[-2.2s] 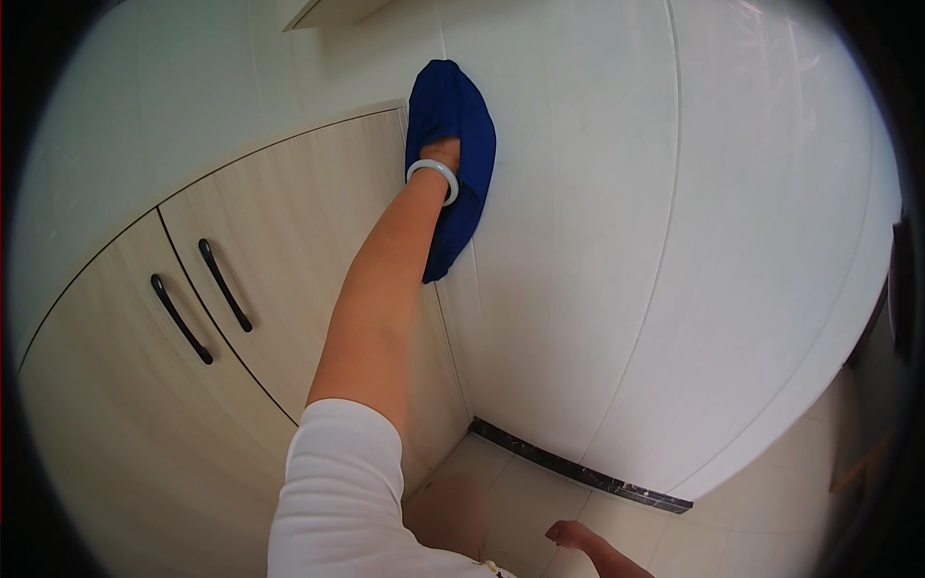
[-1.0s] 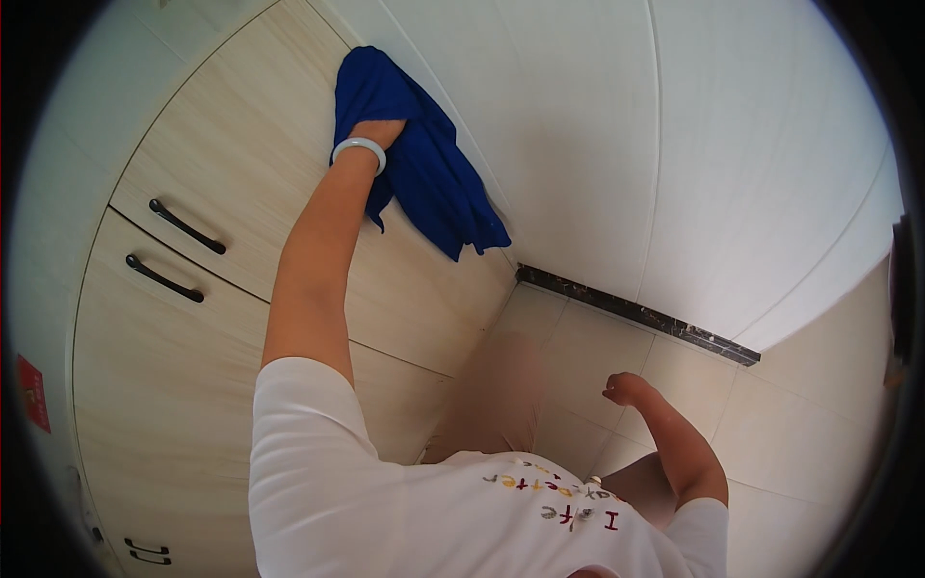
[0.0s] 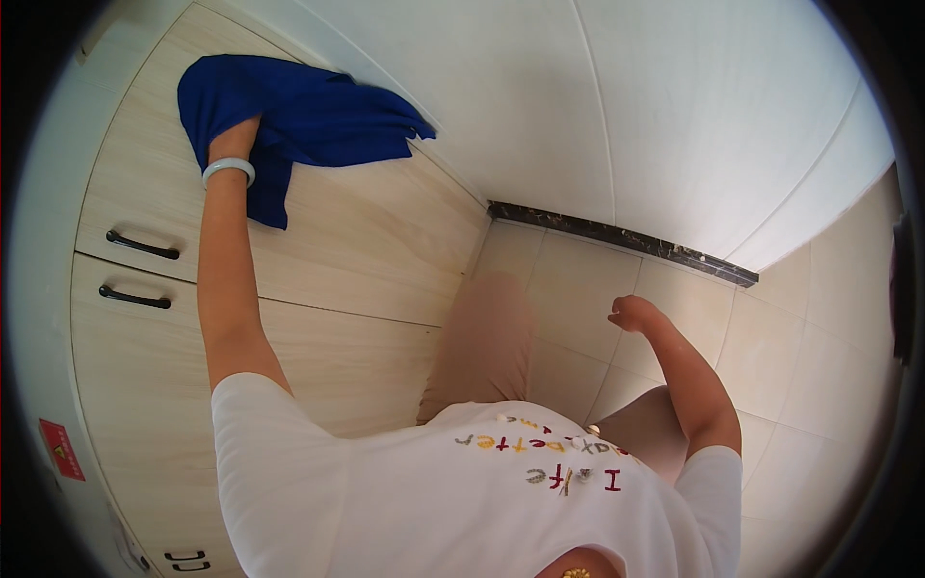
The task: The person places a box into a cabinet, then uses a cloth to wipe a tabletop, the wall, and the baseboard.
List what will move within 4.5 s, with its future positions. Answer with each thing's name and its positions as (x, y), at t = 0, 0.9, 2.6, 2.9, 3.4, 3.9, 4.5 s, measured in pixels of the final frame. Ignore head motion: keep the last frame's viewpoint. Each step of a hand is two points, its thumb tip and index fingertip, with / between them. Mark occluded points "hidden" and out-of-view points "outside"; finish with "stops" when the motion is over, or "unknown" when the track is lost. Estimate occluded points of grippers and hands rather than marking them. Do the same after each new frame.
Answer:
blue cloth: (282, 116) (318, 59) (662, 243) (621, 222) (592, 244) (612, 264) (712, 242)
left hand: (263, 85)/(246, 71) (303, 36)/(295, 38) (666, 199)/(668, 208) (622, 184)/(631, 196) (612, 206)/(613, 211) (590, 219)/(598, 216) (568, 189)/(541, 140)
right hand: (612, 319)/(619, 315) (615, 317)/(625, 318) (584, 265)/(590, 264) (594, 269)/(589, 278) (591, 291)/(610, 221) (635, 238)/(620, 232) (713, 237)/(728, 247)

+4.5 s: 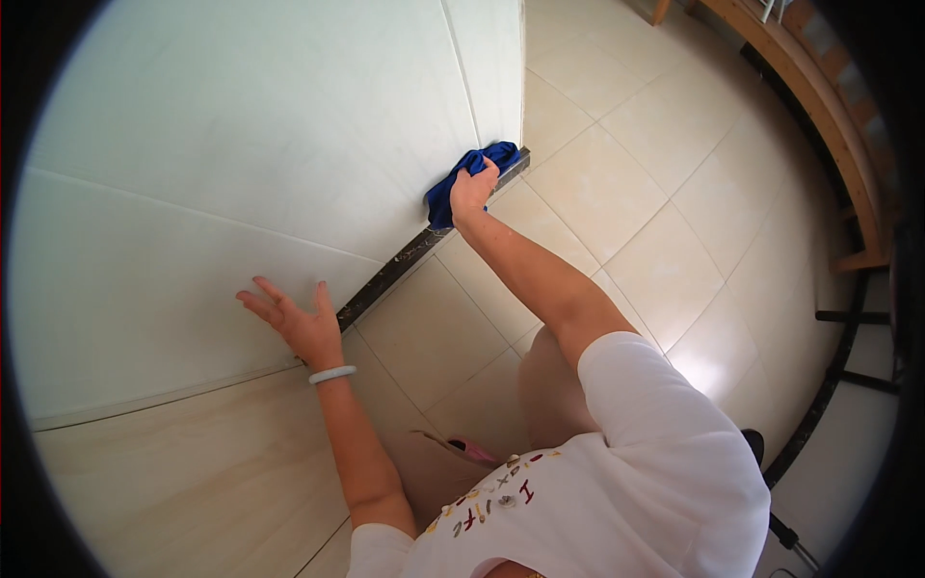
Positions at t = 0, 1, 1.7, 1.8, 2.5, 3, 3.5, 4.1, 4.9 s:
blue cloth: (462, 173) (454, 206) (453, 198) (445, 197) (444, 204) (440, 198) (485, 109) (506, 153) (500, 118)
right hand: (458, 170)/(477, 160) (454, 185)/(470, 171) (453, 186)/(472, 165) (446, 186)/(466, 164) (444, 194)/(462, 172) (444, 188)/(463, 166) (453, 116)/(489, 81) (505, 132)/(529, 120) (483, 126)/(511, 93)

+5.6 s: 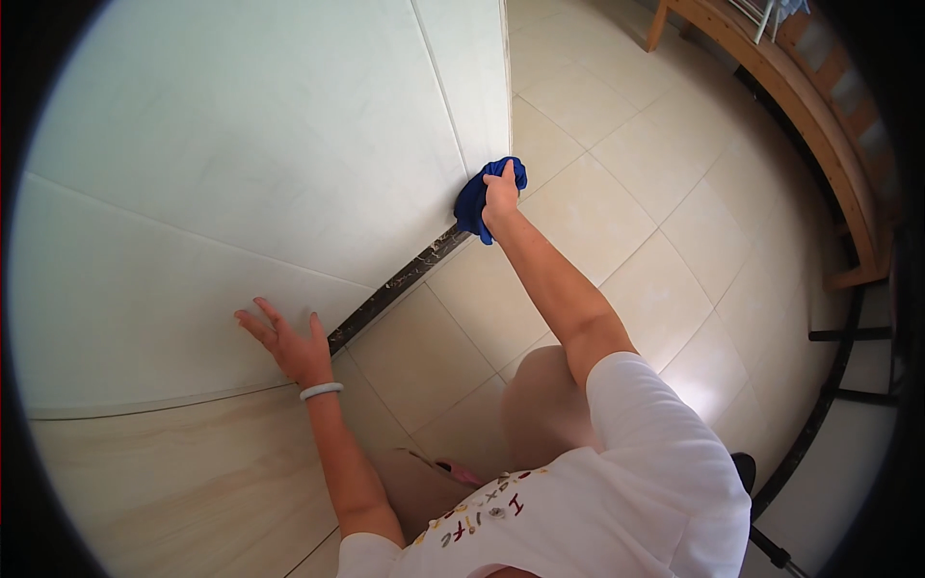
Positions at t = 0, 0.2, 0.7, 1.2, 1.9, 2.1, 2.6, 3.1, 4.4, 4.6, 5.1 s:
blue cloth: (481, 194) (436, 208) (384, 78) (331, 232) (357, 257) (299, 201) (355, 240) (329, 219) (378, 310) (385, 300) (372, 303)
left hand: (307, 314)/(254, 297) (301, 320)/(249, 303) (305, 319)/(257, 299) (307, 325)/(265, 298) (285, 333)/(267, 296) (290, 332)/(265, 299) (299, 326)/(266, 297) (303, 326)/(266, 298) (363, 289)/(349, 279) (393, 295)/(343, 270) (378, 291)/(337, 268)
right hand: (479, 176)/(506, 158) (435, 188)/(467, 168) (317, 124)/(309, 63) (341, 259)/(304, 261) (359, 272)/(334, 271) (314, 231)/(272, 225) (358, 256)/(325, 248) (334, 242)/(299, 230) (383, 276)/(376, 276) (390, 268)/(380, 272) (375, 268)/(362, 274)

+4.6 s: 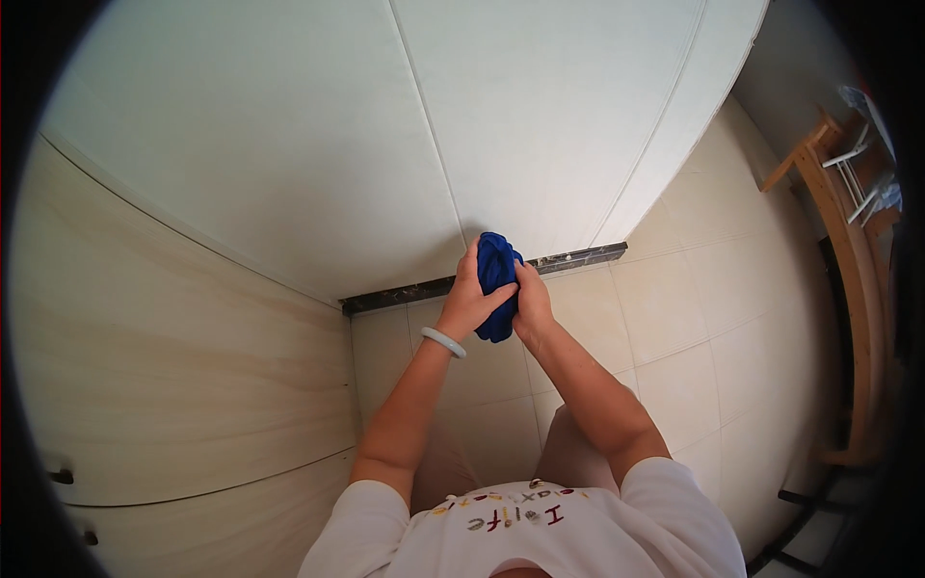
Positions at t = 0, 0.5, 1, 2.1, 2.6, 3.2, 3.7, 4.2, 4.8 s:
blue cloth: (496, 282) (490, 278) (434, 215) (460, 203) (458, 197) (464, 208) (463, 249) (465, 252) (470, 178)
left hand: (508, 282)/(473, 237) (504, 271)/(474, 232) (441, 204)/(392, 177) (451, 213)/(463, 176) (451, 207)/(464, 167) (453, 209)/(463, 169) (454, 257)/(469, 224) (454, 253)/(471, 230) (457, 191)/(471, 144)
right hand: (516, 258)/(503, 257) (513, 250)/(494, 249) (512, 267)/(491, 271) (490, 291)/(479, 294) stops

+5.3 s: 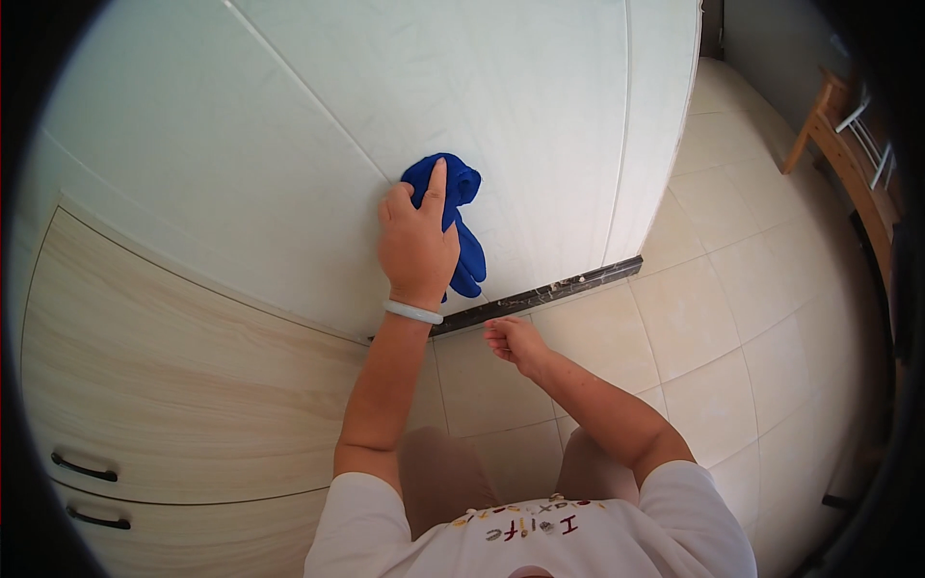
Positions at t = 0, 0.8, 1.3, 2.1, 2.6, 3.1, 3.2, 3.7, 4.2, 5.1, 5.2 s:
blue cloth: (451, 205) (489, 193) (495, 189) (536, 236) (566, 189) (504, 304) (523, 300) (524, 307) (563, 292) (561, 282) (558, 264)
left hand: (443, 219)/(445, 168) (477, 205)/(490, 151) (479, 199)/(490, 143) (519, 228)/(550, 198) (555, 184)/(592, 171) (511, 282)/(507, 256) (510, 274)/(489, 257) (486, 299)/(470, 282) (452, 285)/(408, 252) (445, 291)/(410, 253) unknown
right hand: (493, 323)/(486, 325) (489, 323)/(482, 326) (489, 320)/(482, 323) (490, 316)/(486, 321) (488, 316)/(483, 320) (549, 293)/(530, 307) (556, 290)/(537, 304) (531, 285)/(532, 282) (568, 274)/(584, 264) (571, 268)/(597, 259) (567, 267)/(594, 254)

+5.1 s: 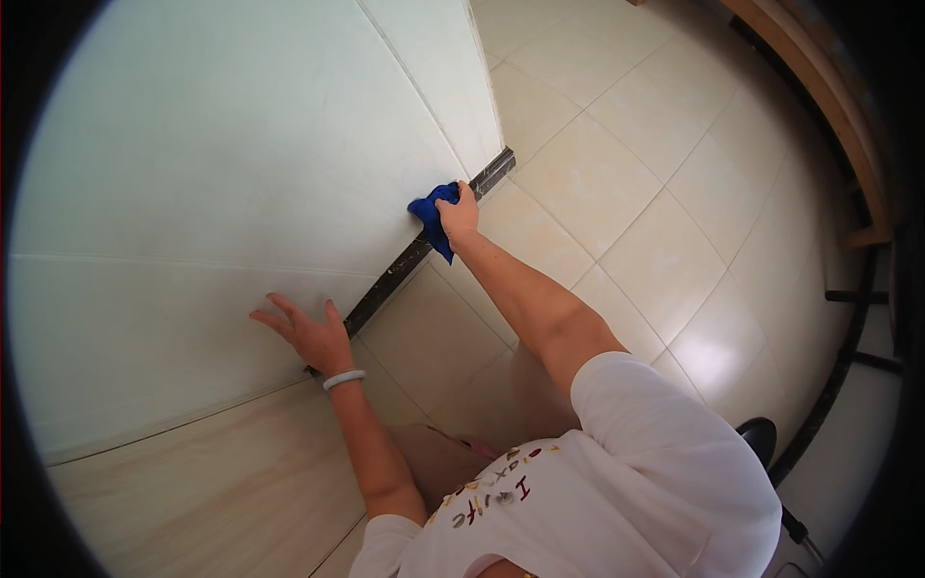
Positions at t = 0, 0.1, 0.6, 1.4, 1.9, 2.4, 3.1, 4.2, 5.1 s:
blue cloth: (435, 217) (421, 203) (428, 201) (422, 200) (416, 201) (391, 213) (445, 183) (439, 200) (446, 202)
right hand: (436, 199)/(460, 175) (431, 201)/(453, 172) (433, 201)/(459, 167) (430, 201)/(459, 166) (426, 200)/(452, 164) (395, 215)/(427, 169) (434, 184)/(467, 154) (449, 178)/(469, 171) (460, 174)/(462, 171)

